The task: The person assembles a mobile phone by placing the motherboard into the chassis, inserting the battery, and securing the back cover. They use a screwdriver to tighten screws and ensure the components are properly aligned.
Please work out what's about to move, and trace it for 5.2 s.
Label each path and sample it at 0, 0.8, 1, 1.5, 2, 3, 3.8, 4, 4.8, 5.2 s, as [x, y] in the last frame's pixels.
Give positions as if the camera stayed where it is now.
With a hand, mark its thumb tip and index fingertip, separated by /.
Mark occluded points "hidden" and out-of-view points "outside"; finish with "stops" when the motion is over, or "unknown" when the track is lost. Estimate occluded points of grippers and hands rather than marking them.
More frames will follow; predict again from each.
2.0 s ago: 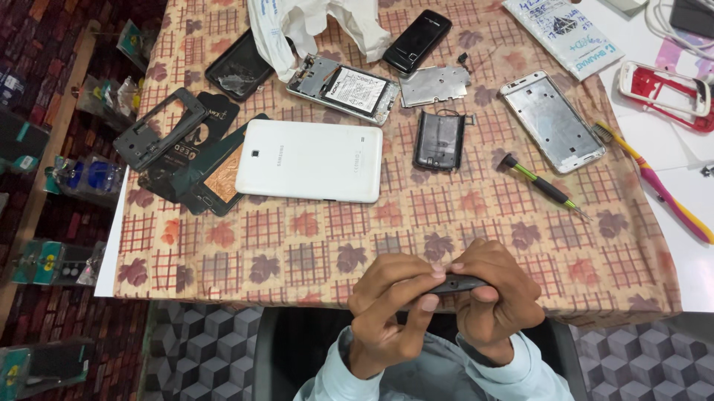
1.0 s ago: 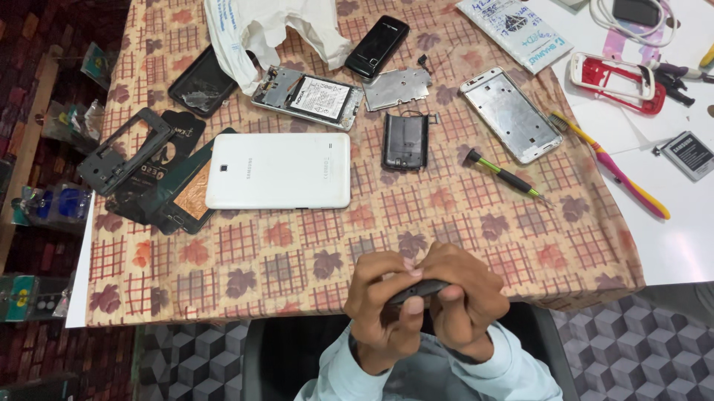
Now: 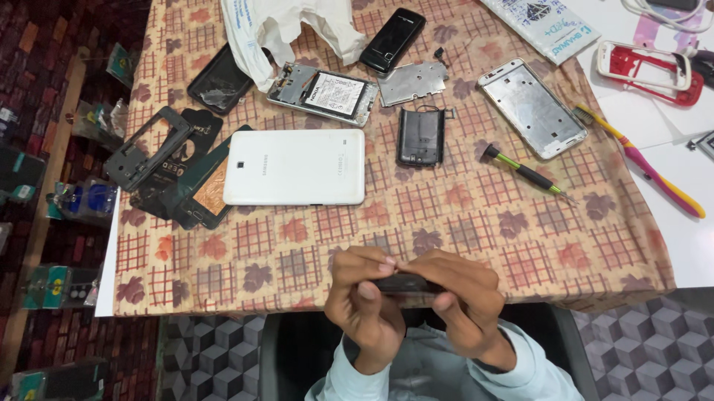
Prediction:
black mobile phone body: [408, 284] [416, 287] [418, 287] [420, 290] [423, 295] [416, 304] [425, 312] [427, 310] [415, 287] [410, 262]
left hand: [364, 285]/[385, 274] [391, 312]/[403, 287] [398, 317]/[411, 295] [378, 313]/[390, 301] [381, 325]/[395, 304] [403, 342]/[388, 324] [417, 362]/[402, 340] [433, 352]/[420, 330] [426, 319]/[424, 317] [418, 284]/[420, 280]
right hand: [434, 297]/[410, 263] [420, 295]/[431, 275] [421, 302]/[432, 278] [438, 320]/[440, 273] [440, 320]/[447, 288] [431, 336]/[443, 289] [461, 309]/[474, 326] [461, 314]/[473, 332] [452, 298]/[468, 303] [453, 279]/[453, 267]

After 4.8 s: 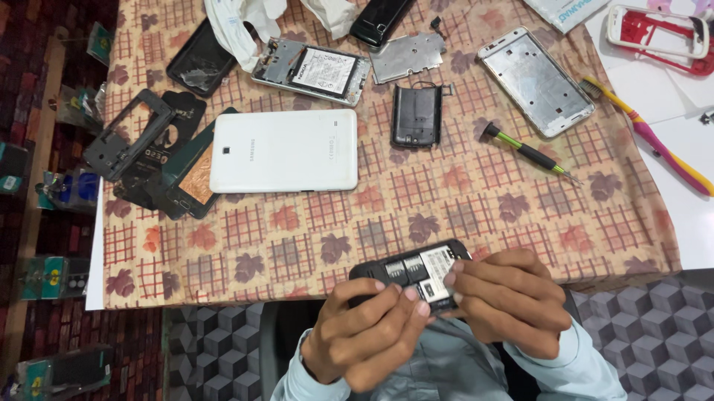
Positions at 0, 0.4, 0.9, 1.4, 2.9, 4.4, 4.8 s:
black mobile phone body: [413, 278] [408, 251] [415, 239] [421, 234] [413, 227] stops
left hand: [424, 311]/[422, 310] [416, 274]/[418, 270] [421, 275]/[411, 247] [412, 280]/[402, 245] [406, 272]/[382, 219] [411, 264]/[388, 224] [411, 265]/[387, 226]
right hand: [452, 289]/[469, 294] [453, 268]/[452, 256] [456, 251]/[454, 240] [470, 258]/[462, 229] [453, 247]/[426, 192] [421, 174]/[405, 142] [444, 141]/[441, 138]

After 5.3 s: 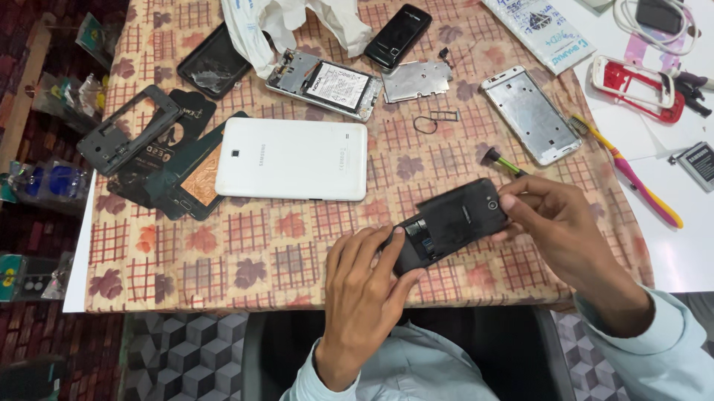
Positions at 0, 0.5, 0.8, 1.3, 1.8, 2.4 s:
black mobile phone body: [428, 239] [428, 238] [428, 240] [417, 244] stops
black phone back cover: [462, 214] [459, 226] [454, 233] [440, 230] [435, 237] [437, 242]
right hand: [505, 200]/[490, 203] [469, 250]/[472, 207] [482, 260]/[445, 222] [455, 266]/[425, 213] [447, 270]/[415, 221] [444, 276]/[415, 233]

